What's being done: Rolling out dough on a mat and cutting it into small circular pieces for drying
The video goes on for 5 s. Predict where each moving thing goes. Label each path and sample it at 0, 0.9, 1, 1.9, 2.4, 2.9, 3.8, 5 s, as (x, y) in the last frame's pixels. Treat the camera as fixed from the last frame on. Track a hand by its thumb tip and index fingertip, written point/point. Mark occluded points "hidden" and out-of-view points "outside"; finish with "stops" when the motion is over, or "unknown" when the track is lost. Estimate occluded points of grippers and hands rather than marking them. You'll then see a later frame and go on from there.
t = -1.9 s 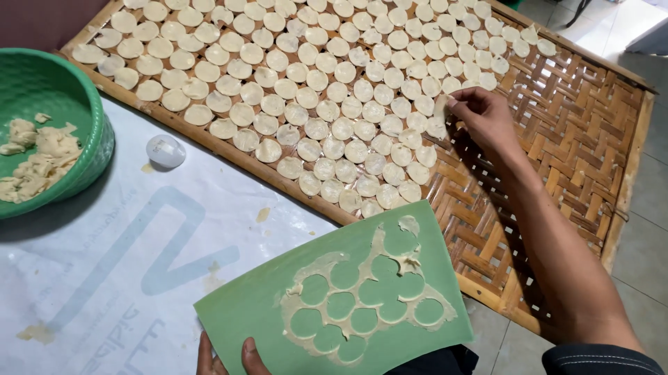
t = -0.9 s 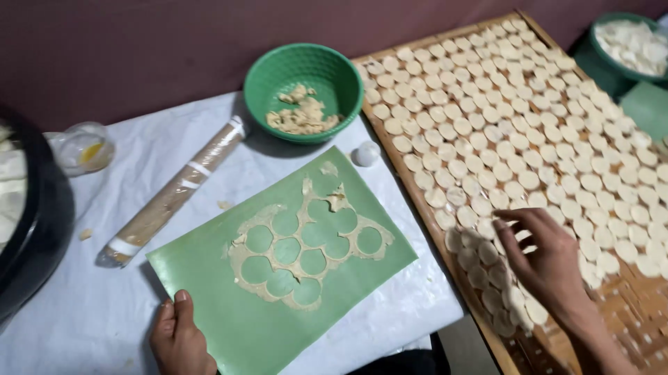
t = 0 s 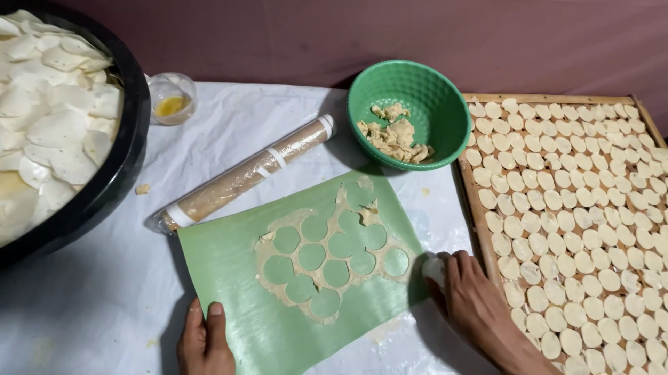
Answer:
green plastic mat: (303, 269) (308, 266) (306, 268) (318, 282) (324, 284) (318, 277) (325, 267) (345, 282)
small translucent white round cutter: (433, 270) (372, 237) (371, 238) (389, 222) (349, 267) (396, 269) (374, 303) (415, 212)
thin sheet of pale dough: (326, 255) (322, 244) (321, 245) (324, 263) (321, 267) (323, 255) (319, 249) (341, 247)
left hand: (215, 313)/(213, 293) (221, 301)/(216, 285) (222, 299)/(216, 283) (225, 306)/(223, 287) (231, 307)/(229, 290) (232, 306)/(229, 294) (240, 299)/(247, 303) (256, 301)/(253, 308)
right hand: (427, 277)/(444, 259) (363, 248)/(378, 226) (365, 249)/(378, 227) (385, 239)/(394, 216) (340, 280)/(360, 259) (387, 282)/(407, 261) (364, 311)/(378, 280) (400, 214)/(424, 213)

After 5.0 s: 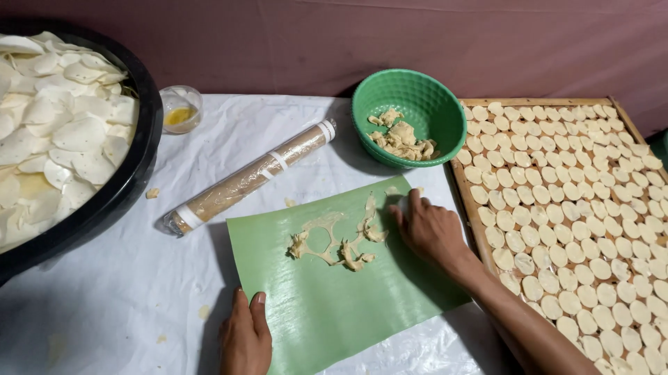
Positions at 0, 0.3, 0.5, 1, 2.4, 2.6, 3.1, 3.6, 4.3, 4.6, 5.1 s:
green plastic mat: (342, 276) (342, 275) (346, 277) (352, 279) (358, 273) (358, 273) (362, 275) (356, 276) stops
small translucent white round cutter: (404, 205) (358, 212) (364, 207) (327, 212) hidden (362, 179) stops
plastic-wrapped rolling pin: (252, 176) (252, 176) (252, 176) (252, 176) (252, 176) (252, 176) (252, 176) (252, 176) (245, 183) (251, 162) (340, 245)
thin sheet of pale dough: (336, 242) (330, 246) (332, 245) (331, 256) (352, 245) (352, 245) (352, 245) (352, 245) (373, 257) (357, 256) (359, 262)
left hand: (258, 299)/(256, 306) (261, 300)/(255, 305) (263, 300)/(257, 305) (265, 300)/(262, 311) (291, 123)/(290, 124) (316, 138)/(324, 133) (358, 325)/(355, 287) (324, 290)/(334, 273) (239, 209)/(220, 191) (233, 199)/(212, 173) (318, 269)/(312, 240)
right hand: (390, 208)/(413, 206) (351, 217)/(369, 209) (351, 214)/(372, 209) (321, 223)/(337, 209) (327, 164)/(324, 135) (332, 175)/(325, 143) (390, 310)/(386, 277) (375, 286)/(367, 262) (367, 278)/(364, 234) (366, 265)/(366, 235) (402, 282)/(395, 244)

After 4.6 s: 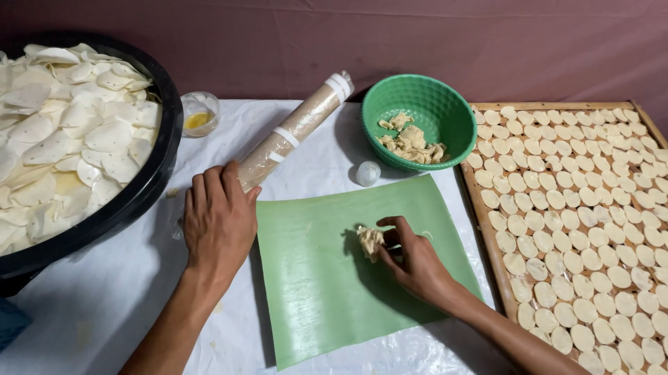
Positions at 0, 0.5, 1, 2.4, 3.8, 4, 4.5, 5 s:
plastic-wrapped rolling pin: (269, 154) (353, 231) (358, 226) (364, 232) (375, 259) (375, 276) (372, 273) (358, 222)
left hand: (254, 189)/(235, 164) (333, 254)/(326, 227) (334, 246)/(331, 225) (344, 220)/(325, 192) (351, 267)/(336, 232) (354, 312)/(339, 270) (355, 314)/(337, 274) (343, 198)/(319, 167)
right hand: (378, 252)/(378, 223) (413, 269)/(406, 233) (396, 271)/(384, 243) (403, 209)/(403, 185) (398, 229)/(409, 193) (405, 271)/(414, 226) (403, 281)/(407, 235) (386, 187)/(393, 157)

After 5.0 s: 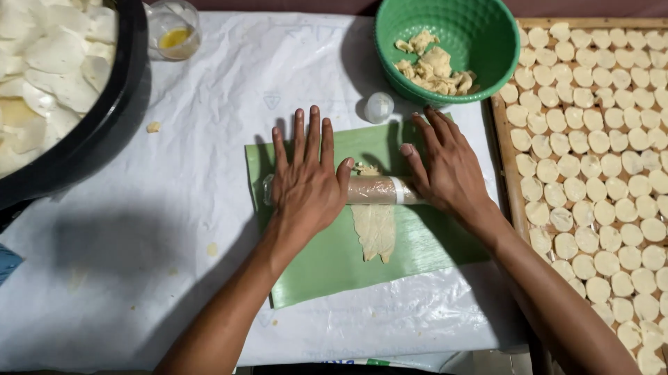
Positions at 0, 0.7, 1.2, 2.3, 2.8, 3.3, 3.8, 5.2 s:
plastic-wrapped rolling pin: (367, 190) (389, 225) (387, 220) (381, 202) (384, 202) (369, 196) (382, 169) (385, 172)
small lump of pale dough: hidden hidden hidden (430, 56) (430, 56) (430, 56) (430, 56) (435, 169)
left hand: (352, 161)/(328, 124) (364, 230)/(340, 190) (364, 226)/(341, 187) (363, 167)/(340, 128) (373, 193)/(346, 149) (358, 211)/(346, 175) (365, 169)/(342, 130) (367, 193)/(350, 157)
right hand: (404, 150)/(416, 116) (405, 213)/(403, 204) (393, 187)/(394, 186) (394, 193)/(399, 153) (396, 210)/(414, 162) (402, 182)/(413, 149) (409, 158)/(424, 141) (436, 180)/(445, 161)

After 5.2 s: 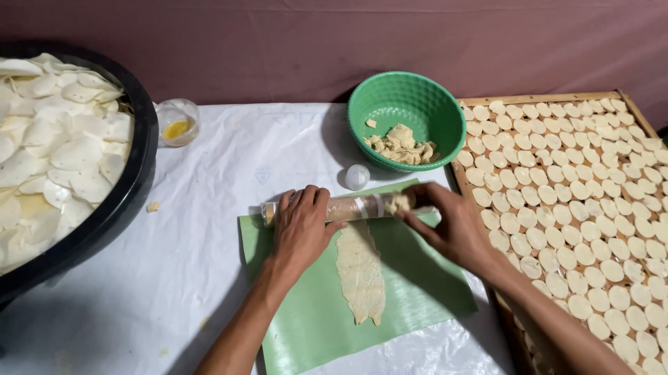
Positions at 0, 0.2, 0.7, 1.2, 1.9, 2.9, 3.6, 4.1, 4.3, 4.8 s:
plastic-wrapped rolling pin: (357, 207) (363, 201) (372, 205) (372, 217) (353, 223) (345, 234) (352, 238) (355, 244) (354, 237) (360, 251)
small lump of pale dough: (398, 203) (402, 243) (403, 239) (392, 244) stops
left hand: (343, 228)/(325, 197) (345, 223)/(326, 201) (357, 224)/(344, 200) (356, 232)/(350, 210) (342, 231)/(327, 215) (342, 235)/(326, 203) (340, 237)/(323, 203) (343, 247)/(325, 211) (339, 231)/(324, 196) (345, 255)/(328, 216)
right hand: (401, 210)/(406, 193) (399, 244)/(401, 226) (404, 241)/(398, 226) (419, 187)/(426, 183) (401, 194)/(410, 191) (396, 222)/(412, 188) (391, 219)/(398, 187) (393, 237)/(409, 195) (392, 215)/(403, 189) (396, 243)/(409, 199)

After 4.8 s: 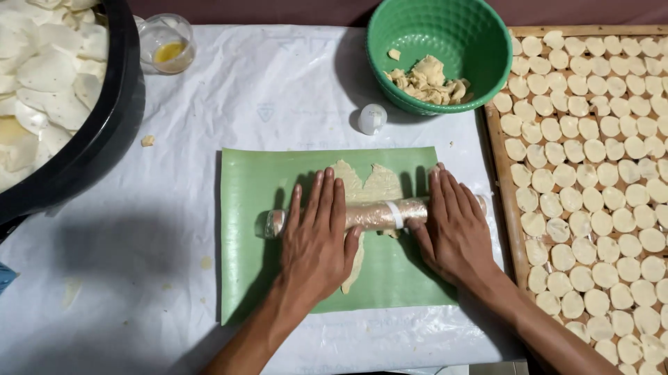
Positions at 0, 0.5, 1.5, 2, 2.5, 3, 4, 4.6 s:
plastic-wrapped rolling pin: (371, 216) (370, 212) (374, 256) (382, 229) (388, 225) (386, 224) (382, 217) (388, 224)
small lump of pale dough: hidden hidden hidden hidden hidden hidden (423, 195) (385, 248)
left hand: (354, 219)/(340, 175) (348, 171)/(319, 135) (359, 286)/(328, 239) (360, 188)/(328, 149) (360, 179)/(329, 145) (359, 181)/(330, 146) (351, 167)/(322, 137) (357, 177)/(329, 145)
right hand: (412, 211)/(434, 164) (409, 168)/(434, 135) (414, 282)/(443, 228) (432, 137)/(447, 107) (412, 80)/(414, 85) (409, 82)/(408, 76) (426, 192)/(428, 182) (411, 242)/(418, 234)

